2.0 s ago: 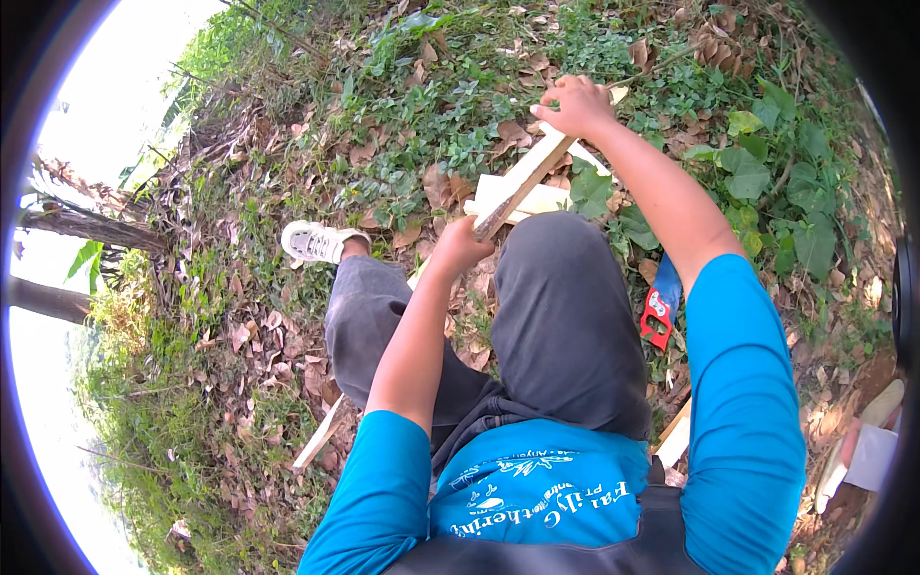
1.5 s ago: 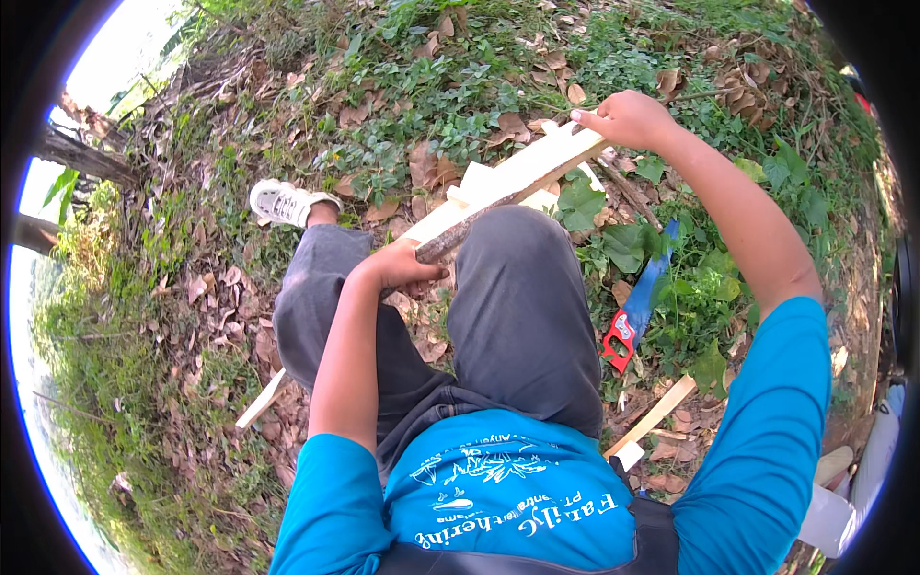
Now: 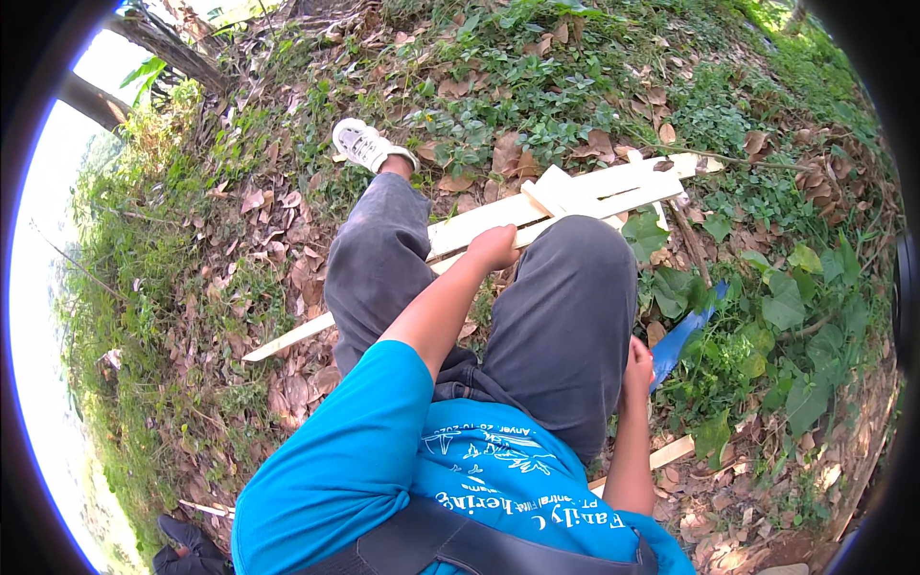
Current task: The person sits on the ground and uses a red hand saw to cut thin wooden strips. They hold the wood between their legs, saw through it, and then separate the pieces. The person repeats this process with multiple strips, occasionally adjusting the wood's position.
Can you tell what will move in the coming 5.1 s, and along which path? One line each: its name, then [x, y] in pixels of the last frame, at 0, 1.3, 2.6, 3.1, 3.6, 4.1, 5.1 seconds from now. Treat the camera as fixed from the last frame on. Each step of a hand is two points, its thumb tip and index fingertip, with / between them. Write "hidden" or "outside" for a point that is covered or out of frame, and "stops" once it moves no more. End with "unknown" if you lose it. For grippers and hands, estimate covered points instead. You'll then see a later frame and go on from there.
red-handled hand saw: [668, 352] [674, 347] hidden hidden [778, 334] [442, 232] [471, 255]
long thin wooden strip with bark edge: [460, 262] [173, 268] [372, 263] [371, 294] [365, 307] [349, 310] [361, 314]
left hand: [515, 248]/[508, 234] [234, 19]/[229, 12] [402, 282]/[403, 274] [407, 300]/[408, 282] [419, 291]/[407, 283] [416, 291]/[406, 276] [499, 364]/[499, 357]
right hand: [627, 336]/[622, 330] [624, 375]/[635, 369] [623, 388]/[631, 388] [658, 393]/[654, 395] [804, 392]/[788, 383] [525, 241]/[510, 254] [527, 247]/[510, 254]

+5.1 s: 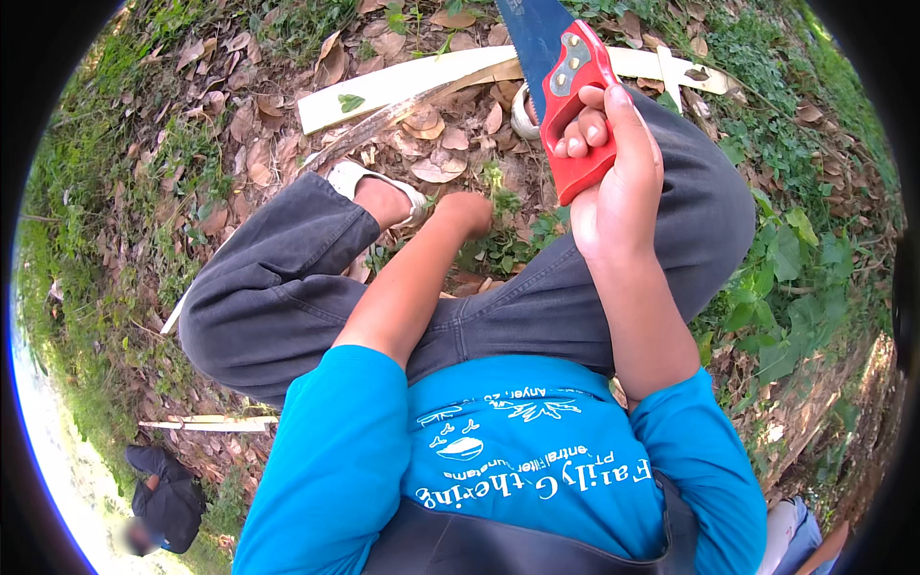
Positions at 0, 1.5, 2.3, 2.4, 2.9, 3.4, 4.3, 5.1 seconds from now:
red-handled hand saw: [561, 72] [475, 107] [443, 111] [443, 112] [449, 120] [480, 130] [481, 146] [425, 109]
long thin wooden strip with bark edge: [333, 149] [313, 97] [273, 139] stops
left hand: [480, 229]/[478, 221] [321, 118]/[312, 99] [367, 119]/[357, 103] [378, 112]/[365, 96] [383, 113]/[373, 105] [371, 108]/[371, 104] [373, 110]/[370, 104] [379, 96]/[381, 97]
right hand: [619, 92]/[586, 93] [481, 149]/[498, 158] [463, 151]/[474, 165] [467, 148]/[475, 163] [485, 152]/[486, 170] [530, 153]/[534, 178] [526, 175]/[529, 202] [449, 146]/[457, 158]

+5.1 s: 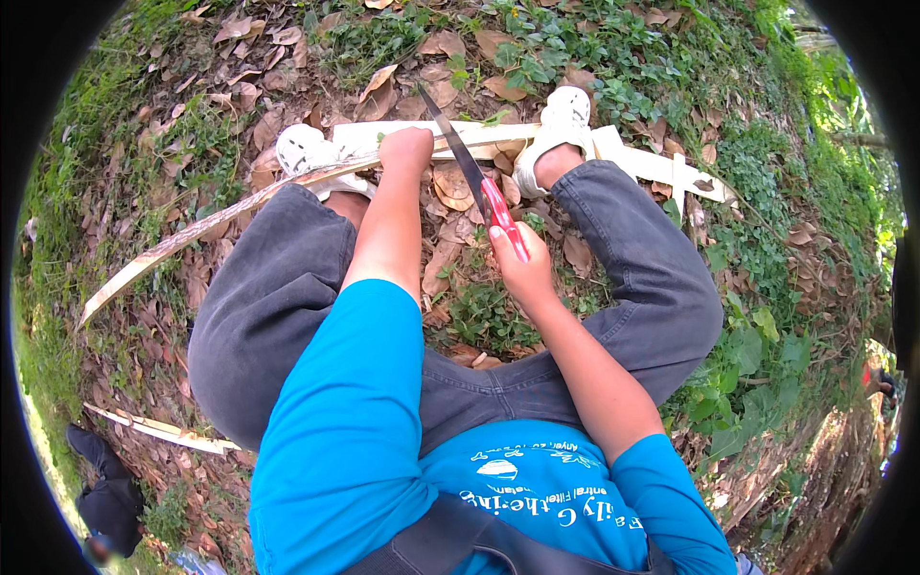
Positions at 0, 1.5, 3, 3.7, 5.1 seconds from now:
red-handled hand saw: [479, 187] [534, 227] [528, 220] [494, 166] [502, 172]
long thin wooden strip with bark edge: [316, 175] [312, 154] [308, 158] [310, 153] [304, 160]
left hand: [418, 147]/[419, 147] [415, 135]/[415, 132] stops
right hand: [493, 231]/[496, 244] [567, 264]/[563, 281] [570, 262]/[565, 281] [514, 197]/[516, 217] [530, 206]/[532, 230]

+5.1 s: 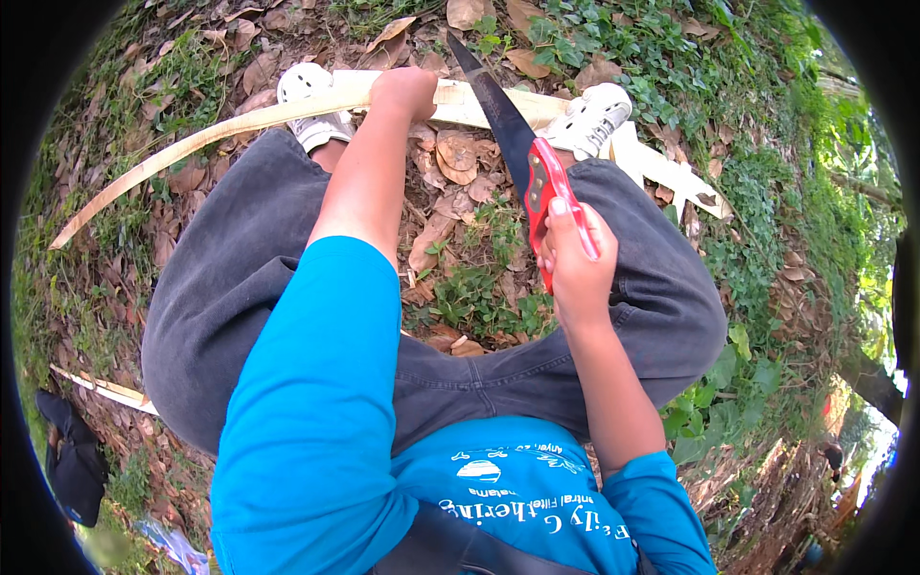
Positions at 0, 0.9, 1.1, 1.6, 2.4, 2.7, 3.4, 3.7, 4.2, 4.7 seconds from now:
red-handled hand saw: [529, 158] [519, 162] [555, 227] [503, 133] [501, 129] [495, 142] [546, 205] [518, 143] [507, 171] [510, 202]
long thin wooden strip with bark edge: [295, 109] [301, 108] [296, 109] [290, 114] [287, 114] [287, 117] [289, 125] [301, 130] [311, 112] [313, 110]
right hand: [554, 201]/[551, 227] [534, 207]/[535, 232] [591, 278]/[582, 296] [524, 164]/[522, 184] [528, 143]/[527, 167] [506, 179]/[503, 193] [585, 241]/[577, 263] [547, 174]/[545, 196] [516, 220]/[516, 239] [527, 240]/[521, 260]

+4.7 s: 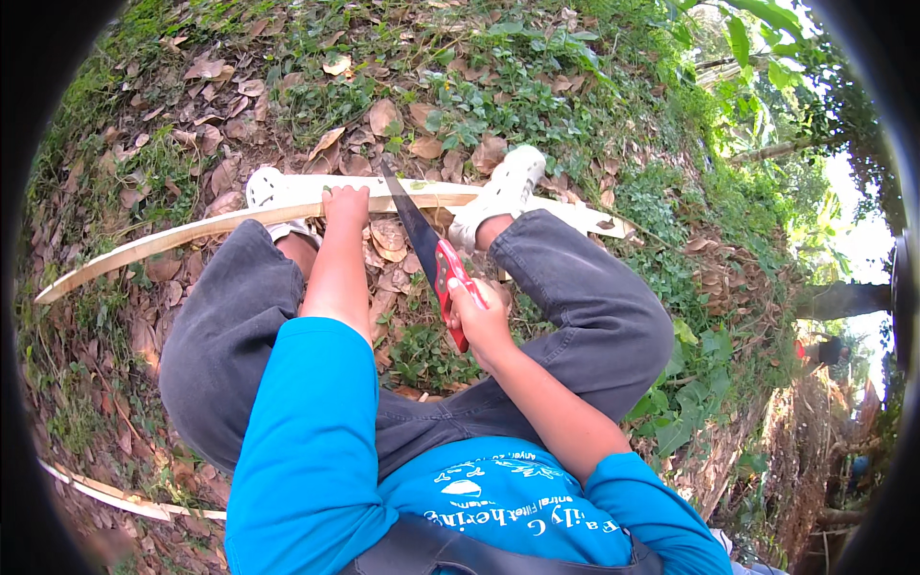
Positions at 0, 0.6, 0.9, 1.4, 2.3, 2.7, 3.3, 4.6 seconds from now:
red-handled hand saw: [433, 254] [422, 273] [425, 260] [421, 241] [427, 235] [426, 235] [446, 254] [416, 223]
left hand: [359, 208]/[361, 194] [362, 231]/[353, 216] [371, 230]/[357, 213] [366, 206]/[354, 192] [361, 207]/[348, 190] [363, 200]/[348, 185] [357, 207]/[345, 193] [358, 199]/[352, 181]
right hand: [451, 280]/[451, 297] [439, 307]/[441, 318] [441, 290]/[444, 304] [441, 272]/[441, 283] [439, 267]/[444, 287] [441, 269]/[444, 287] [472, 288]/[471, 303] [431, 254]/[433, 266]

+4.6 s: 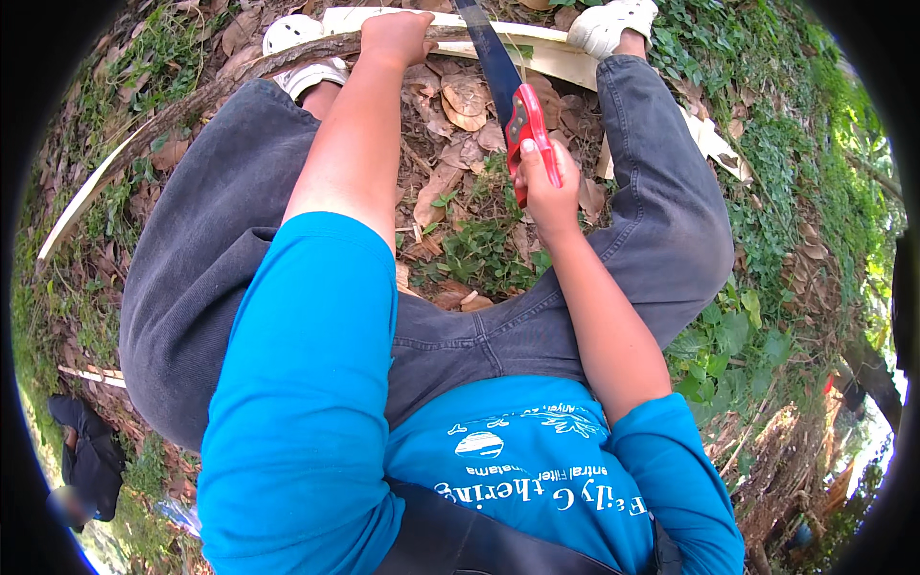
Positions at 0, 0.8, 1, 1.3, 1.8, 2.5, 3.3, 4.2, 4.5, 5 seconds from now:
red-handled hand saw: [510, 93] [497, 70] [519, 113] [513, 64] [492, 64] [495, 78] [482, 84] [528, 136] [493, 51] [501, 80]
long thin wooden strip with bark edge: [280, 60] [291, 47] [291, 48] [288, 49] [298, 47] [289, 51] [289, 47] [287, 42] [294, 44] [295, 40]
left hand: [432, 44]/[426, 22] [411, 35]/[394, 28] [408, 36]/[389, 29] [410, 40]/[392, 35] [410, 26]/[410, 24] [409, 31]/[409, 26] [410, 34]/[409, 25] [426, 34]/[416, 22] [420, 34]/[418, 25] [420, 34]/[411, 21]
right hand: [525, 141]/[523, 156] [498, 115]/[503, 133] [530, 168]/[533, 187] [529, 103]/[530, 127] [493, 119]/[499, 134] [496, 128]/[501, 143] [481, 140]/[486, 151] [542, 200]/[538, 215] [509, 86]/[509, 115] [505, 142]/[507, 159]

